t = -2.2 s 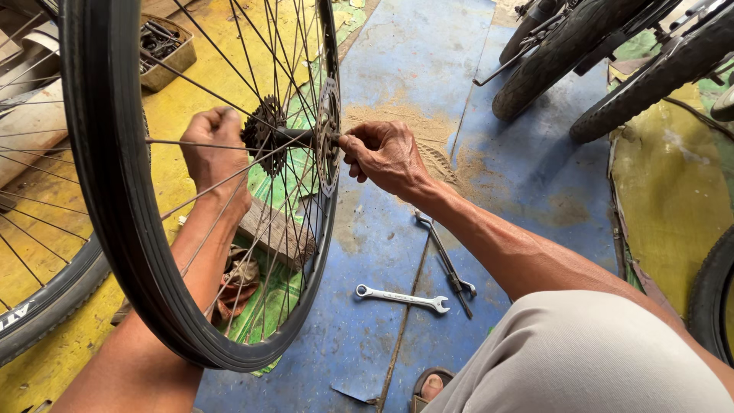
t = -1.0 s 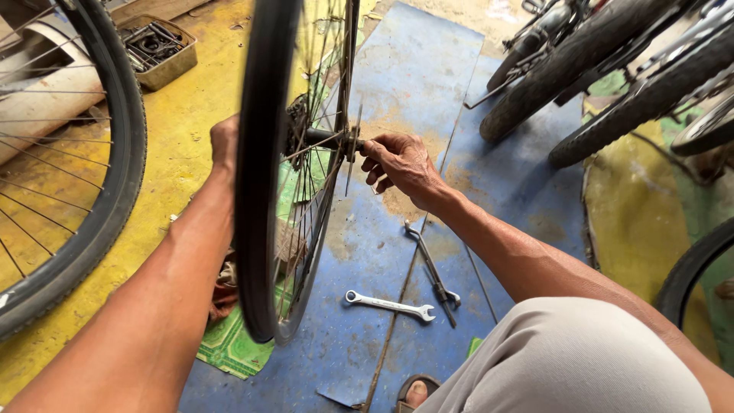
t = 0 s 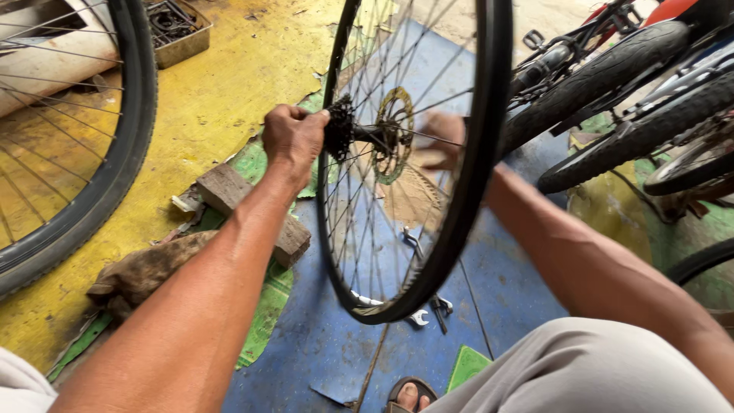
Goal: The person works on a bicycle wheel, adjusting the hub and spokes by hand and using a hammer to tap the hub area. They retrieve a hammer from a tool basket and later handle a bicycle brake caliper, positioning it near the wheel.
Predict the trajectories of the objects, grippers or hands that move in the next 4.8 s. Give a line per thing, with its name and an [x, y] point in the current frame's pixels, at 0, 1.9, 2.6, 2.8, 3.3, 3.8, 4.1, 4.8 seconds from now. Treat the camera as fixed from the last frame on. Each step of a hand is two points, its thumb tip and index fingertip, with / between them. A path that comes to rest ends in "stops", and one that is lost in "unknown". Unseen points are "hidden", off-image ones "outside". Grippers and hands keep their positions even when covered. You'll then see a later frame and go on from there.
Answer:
black tireless bicycle wheel with cassette: [365, 134] [367, 40] [313, 175] [312, 188] [317, 197] stops
left hand: [324, 116]/[313, 119] [202, 111]/[233, 146] [114, 116]/[122, 152] [128, 121]/[128, 154] [164, 132]/[149, 160] [190, 167]/[147, 162] [315, 193]/[286, 160] [335, 202]/[303, 163]

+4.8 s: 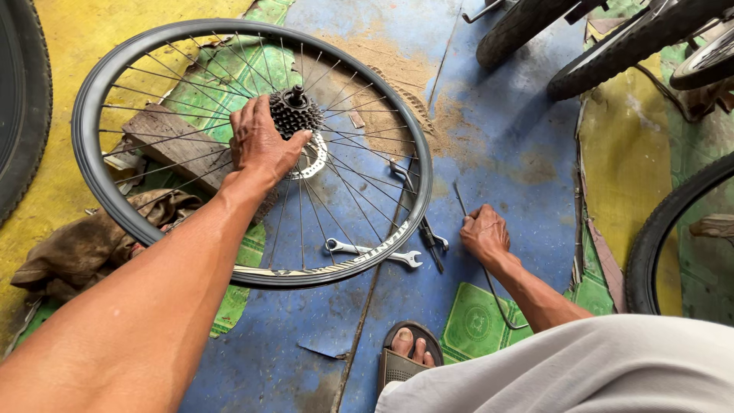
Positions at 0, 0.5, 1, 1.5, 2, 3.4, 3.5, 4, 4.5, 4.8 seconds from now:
black tireless bicycle wheel with cassette: [287, 138] [292, 135] [299, 137] [296, 137] [299, 138] [298, 139] stops
thin hooked metal rod: [483, 264] [464, 185] [352, 157] [342, 154] [344, 144] [339, 152] [341, 153] [339, 158] [330, 151] [336, 144]
left hand: [310, 136]/[265, 92] [313, 135]/[273, 94] [320, 139]/[282, 101] [320, 138]/[280, 100] [320, 138]/[281, 99] [315, 141]/[283, 107] [319, 139]/[281, 103] [322, 143]/[280, 106] stops
right hand: [466, 215]/[472, 216] [435, 123]/[423, 119] [345, 117]/[331, 114] [350, 125]/[336, 120] [352, 119]/[340, 116] [358, 128]/[346, 125] [358, 128]/[348, 123] [352, 132]/[341, 127] [344, 128]/[335, 123] [364, 130]/[356, 130]

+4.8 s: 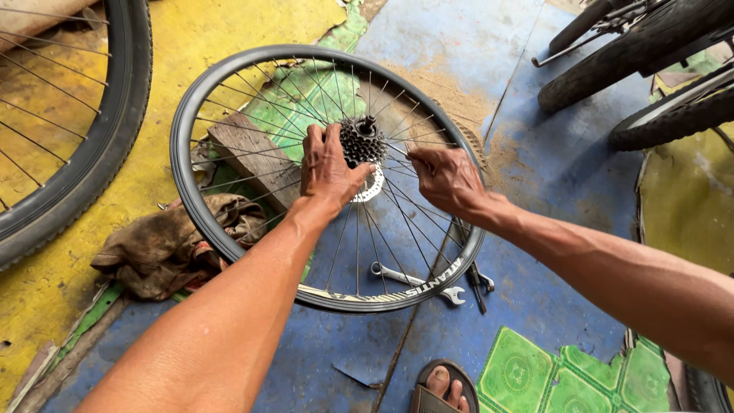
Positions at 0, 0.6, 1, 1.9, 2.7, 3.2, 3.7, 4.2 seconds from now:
thin hooked metal rod: [442, 184] [484, 223] [516, 240] [440, 194] [450, 190] [449, 191] [453, 196] [443, 197]
right hand: [416, 158]/[407, 157] [447, 170]/[439, 169] [493, 192]/[491, 200] [396, 155]/[389, 161] [408, 158]/[401, 167] [403, 158]/[396, 162] [408, 151]/[399, 156] [385, 156]/[383, 168]

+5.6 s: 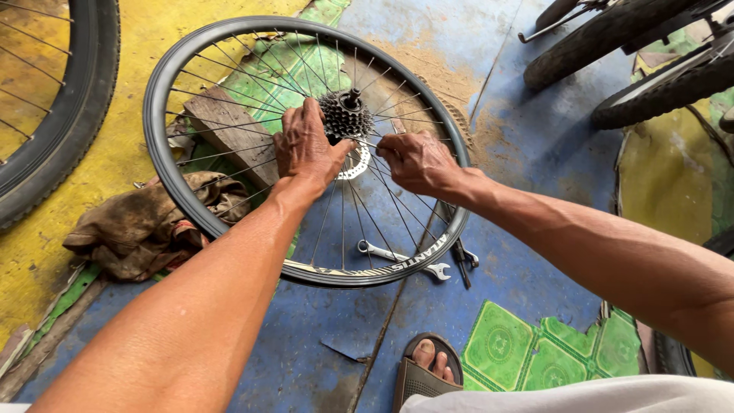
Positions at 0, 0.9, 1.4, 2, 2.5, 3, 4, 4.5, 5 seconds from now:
black tireless bicycle wheel with cassette: [336, 139] [336, 138] [337, 142] [338, 146] [335, 150] [322, 155] stops
thin hooked metal rod: [424, 178] [442, 179] [460, 191] [492, 222] [470, 189] hidden hidden hidden hidden
left hand: [355, 146]/[323, 116] [354, 147]/[320, 116] [360, 139]/[324, 121] [355, 117]/[321, 110] [363, 116]/[326, 109] [342, 38]/[308, 54] unknown
right hand: [377, 144]/[376, 150] [392, 141]/[386, 153] [429, 145]/[430, 155] [480, 177]/[487, 194] [446, 128]/[455, 139] [370, 56]/[373, 80] outside unknown

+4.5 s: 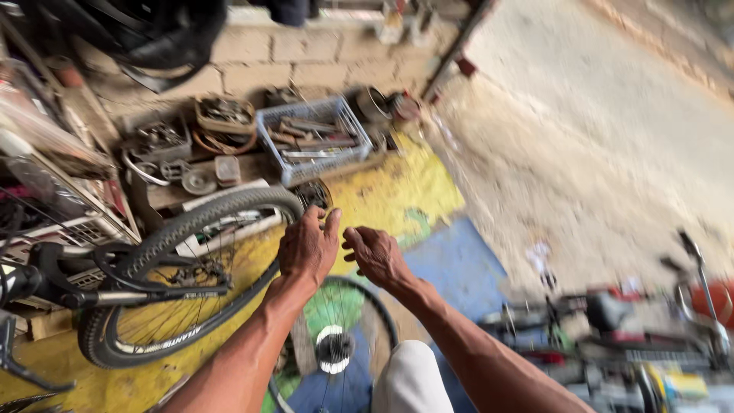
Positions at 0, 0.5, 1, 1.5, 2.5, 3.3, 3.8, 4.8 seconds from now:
wooden-handled hammer: [325, 143] [325, 143] [325, 143] [325, 143] [326, 144] [326, 141] [313, 133] [315, 132]
left hand: [338, 212]/[324, 218] [329, 163]/[312, 166] [333, 162]/[319, 165] [332, 173]/[323, 181] [333, 184]/[328, 195] [339, 189]/[333, 198] [341, 188]/[337, 198] [334, 187]/[330, 197]
right hand: [348, 231]/[347, 242] [336, 172]/[336, 182] [334, 158]/[341, 168] [318, 162]/[324, 166] [320, 155]/[323, 151] [316, 144]/[322, 146] [300, 127]/[293, 113] [321, 155]/[316, 152]

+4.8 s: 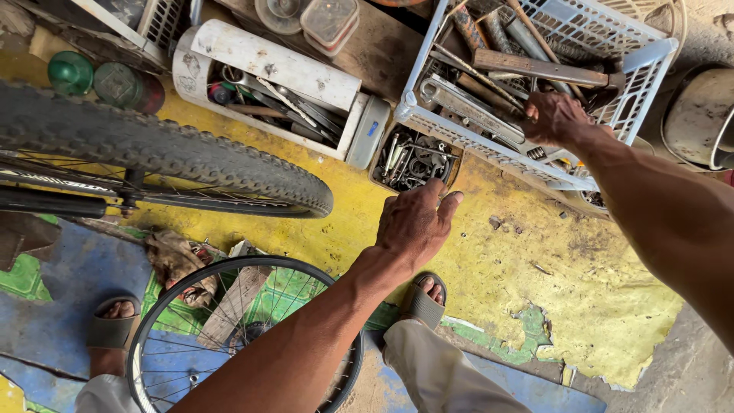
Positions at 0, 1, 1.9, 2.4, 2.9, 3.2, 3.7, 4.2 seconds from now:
left hand: [460, 194]/[442, 197] [490, 74]/[461, 98] unknown
right hand: [513, 118]/[513, 104] [509, 19]/[505, 14] [347, 53]/[391, 70] [388, 121]/[417, 126] [396, 126]/[417, 131] [358, 63]/[395, 93] [142, 62]/[191, 125] outside/[53, 355]

